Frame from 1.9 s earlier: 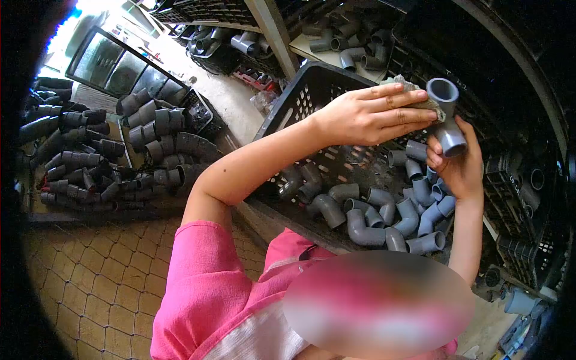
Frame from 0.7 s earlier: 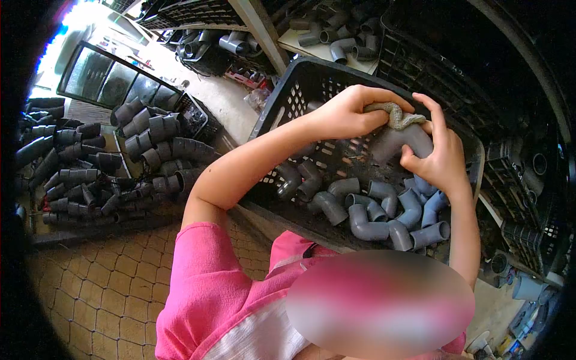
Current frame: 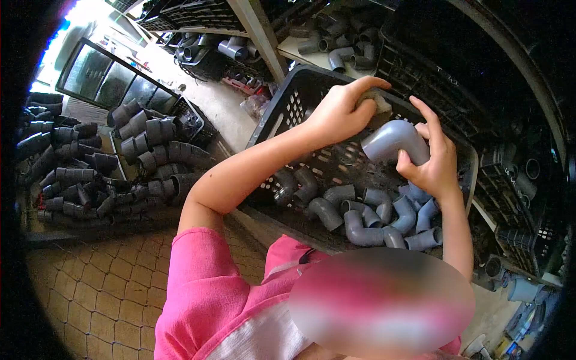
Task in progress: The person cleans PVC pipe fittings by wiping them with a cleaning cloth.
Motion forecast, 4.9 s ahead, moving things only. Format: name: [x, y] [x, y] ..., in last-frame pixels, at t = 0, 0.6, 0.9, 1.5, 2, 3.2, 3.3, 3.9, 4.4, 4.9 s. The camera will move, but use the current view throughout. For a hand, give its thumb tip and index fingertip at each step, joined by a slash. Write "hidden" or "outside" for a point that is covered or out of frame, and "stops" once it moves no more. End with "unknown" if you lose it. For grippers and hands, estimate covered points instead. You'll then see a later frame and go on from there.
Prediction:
grey-green cleaning cloth: [378, 103] [328, 39] [340, 42] [361, 49] [379, 55] [428, 123] [426, 138] [429, 131] [429, 121] [433, 142]
grey PVC elbow fitting: [399, 138] [362, 36] [363, 56] [358, 59] hidden [371, 69] stops
grey PVC elbow fitting: hidden hidden hidden [376, 198] [382, 147] [424, 132] [427, 126] [431, 123] [433, 128] [427, 118]
left hand: [373, 106]/[386, 91] [359, 47]/[343, 36] [355, 58]/[340, 52] [360, 66]/[345, 54] [380, 58]/[388, 45] [401, 130]/[431, 122] [401, 138]/[431, 131] [404, 129]/[436, 128] [405, 127]/[435, 121] [407, 149]/[435, 151]
right hand: [401, 154]/[414, 97] [389, 142]/[394, 126] [375, 185]/[386, 167] [373, 210]/[379, 188] [387, 154]/[384, 129] [443, 105]/[417, 101] [445, 105]/[419, 99] [457, 109]/[425, 98] [458, 112]/[425, 103] [456, 107]/[423, 97]

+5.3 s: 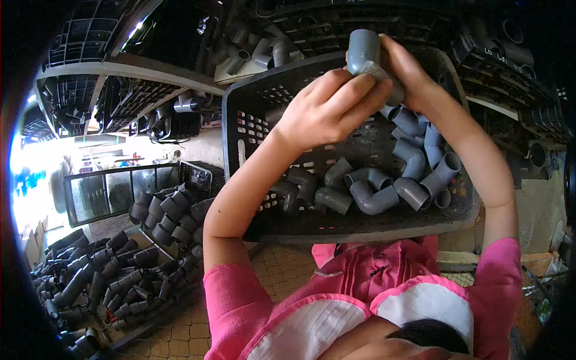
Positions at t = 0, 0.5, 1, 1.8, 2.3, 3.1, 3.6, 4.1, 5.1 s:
grey-green cleaning cloth: [373, 76] [374, 85] [381, 87] [381, 87] [369, 68] [354, 63] [339, 60] [345, 65] [373, 82]
grey PVC elbow fitting: [366, 61] [357, 63] [363, 64] [359, 57] [350, 55] [340, 55] [356, 65] [358, 71] [359, 47]
left hand: [357, 99]/[385, 84] [353, 100]/[376, 77] [358, 109]/[388, 90] [361, 110]/[389, 93] [348, 95]/[373, 77] [337, 91]/[364, 71] [326, 75]/[334, 37] [334, 85]/[343, 44] [349, 100]/[376, 77]
right hand: [377, 34]/[347, 52] [359, 46]/[339, 65] [356, 43]/[347, 66] [363, 37]/[342, 53] [364, 44]/[339, 52] [364, 44]/[328, 42] [371, 29]/[332, 37] [370, 28]/[333, 40] [367, 23]/[331, 42]

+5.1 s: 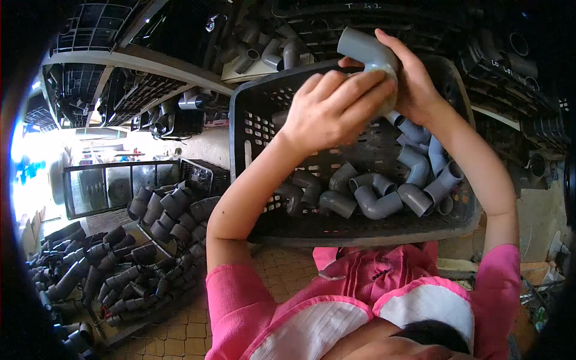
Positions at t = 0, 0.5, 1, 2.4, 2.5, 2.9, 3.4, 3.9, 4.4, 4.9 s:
grey-green cleaning cloth: [385, 88] [363, 80] [374, 85] [377, 88] [377, 95] [365, 78] [364, 75] [364, 73] [369, 80] [376, 100]
grey PVC elbow fitting: [373, 54] [379, 61] [372, 59] [359, 61] [360, 61] [364, 65] [367, 79] [375, 77] [375, 71] [377, 69]
left hand: [360, 105]/[389, 84] [339, 84]/[368, 64] [354, 98]/[381, 71] [353, 97]/[377, 74] [358, 103]/[381, 83] [342, 87]/[366, 62] [348, 89]/[358, 65] [345, 87]/[362, 58] [347, 94]/[377, 68] [357, 112]/[384, 85]
right hand: [382, 31]/[345, 47] [382, 36]/[356, 54] [382, 32]/[348, 53] [365, 51]/[357, 46] [367, 50]/[358, 45] [368, 46]/[357, 47] [362, 61]/[356, 52] [376, 54]/[365, 56] [383, 38]/[355, 52] [375, 43]/[354, 57]

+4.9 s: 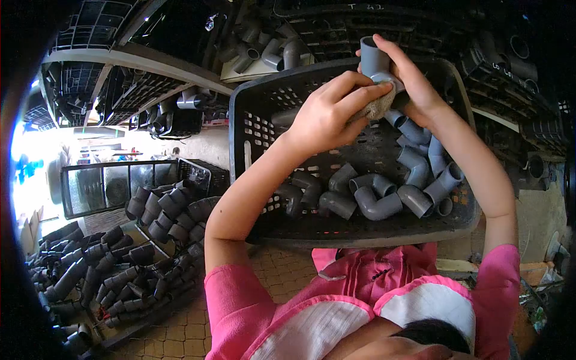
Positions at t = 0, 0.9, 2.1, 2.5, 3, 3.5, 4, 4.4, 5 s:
grey-green cleaning cloth: [379, 101] [372, 93] [376, 93] [368, 80] [375, 89] [381, 100] [358, 83] [390, 108] [356, 83]
grey PVC elbow fitting: [380, 70] [379, 79] [383, 67] [382, 66] [380, 65] [378, 62] [378, 84] [388, 64] [386, 92]
left hand: [360, 112]/[387, 86] [350, 100]/[380, 77] [360, 101]/[374, 80] [352, 90]/[363, 66] [359, 99]/[373, 76] [361, 104]/[379, 87] [340, 92]/[363, 64] [368, 113]/[391, 97] [338, 89]/[356, 60]
right hand: [379, 44]/[356, 57] [382, 37]/[352, 59] [395, 35]/[360, 51] [402, 39]/[368, 47] [406, 34]/[368, 49] [384, 32]/[367, 45] [382, 36]/[357, 64] [399, 28]/[367, 51] [371, 48]/[347, 77]

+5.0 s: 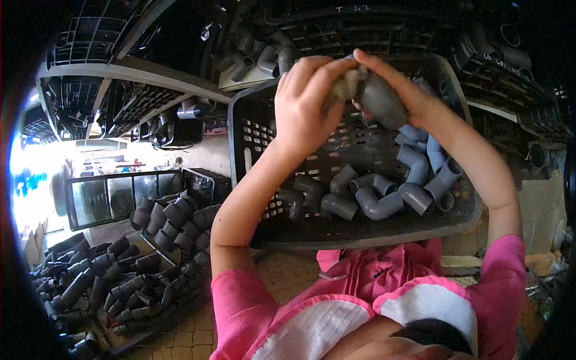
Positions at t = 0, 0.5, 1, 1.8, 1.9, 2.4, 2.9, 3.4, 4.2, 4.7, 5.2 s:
grey-green cleaning cloth: [347, 85] [343, 86] [387, 131] [370, 82] [357, 75] [341, 64] [325, 80] hidden hidden hidden [323, 109]
grey PVC elbow fitting: [378, 92] [372, 81] [375, 84] [352, 57] [359, 56] [366, 60] [356, 68] [247, 44] hidden hidden hidden
grey PVC elbow fitting: [341, 179] [341, 179] [341, 179] [341, 179] [341, 179] [341, 179] [341, 179] [341, 179] [341, 179] [341, 177] [335, 165]
left hand: [330, 91]/[346, 63] [343, 92]/[345, 62] [374, 131]/[400, 120] [347, 91]/[367, 62] [336, 83]/[354, 51] [319, 76]/[337, 42] [327, 86]/[332, 54] [259, 48]/[241, 49] [249, 34]/[232, 41] [337, 151]/[322, 133] [337, 116]/[314, 97]
right hand: [359, 49]/[339, 79] [361, 38]/[332, 57] [369, 37]/[342, 74] [369, 42]/[340, 58] [374, 40]/[343, 53] [377, 39]/[350, 48] [363, 52]/[342, 83] [376, 202]/[381, 178] [383, 218]/[386, 185] [344, 184]/[347, 162] [331, 162]/[333, 153]

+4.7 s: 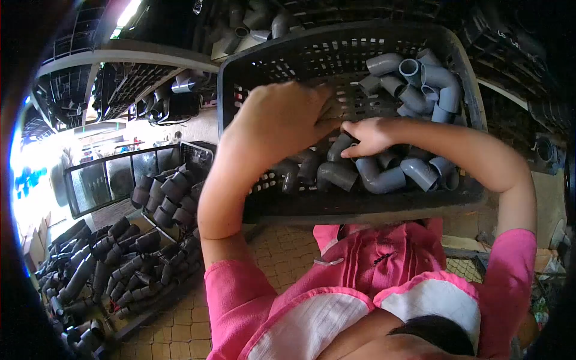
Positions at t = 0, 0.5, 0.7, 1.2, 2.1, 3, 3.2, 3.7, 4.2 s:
grey-green cleaning cloth: hidden [318, 73] [304, 32] [324, 29] [347, 36] [370, 59] [371, 67] [365, 60] [369, 74]
grey PVC elbow fitting: [339, 148] [332, 134] [325, 84] [353, 51] [366, 55] [342, 34] [340, 36] [353, 29] [352, 30]
left hand: [334, 119]/[317, 99] [333, 81]/[309, 61] [318, 36]/[298, 15] [332, 45]/[331, 13] [341, 56]/[352, 33] [366, 71]/[371, 46] [367, 75]/[372, 50] [362, 75]/[367, 44] [366, 84]/[377, 52]
right hand: [343, 156]/[347, 132] [328, 132]/[331, 121] [331, 48]/[329, 54] [357, 7]/[329, 27] [363, 11]/[347, 12] [357, 13]/[338, 14] [351, 21]/[330, 25] [350, 11]/[339, 22] [343, 25]/[337, 30]

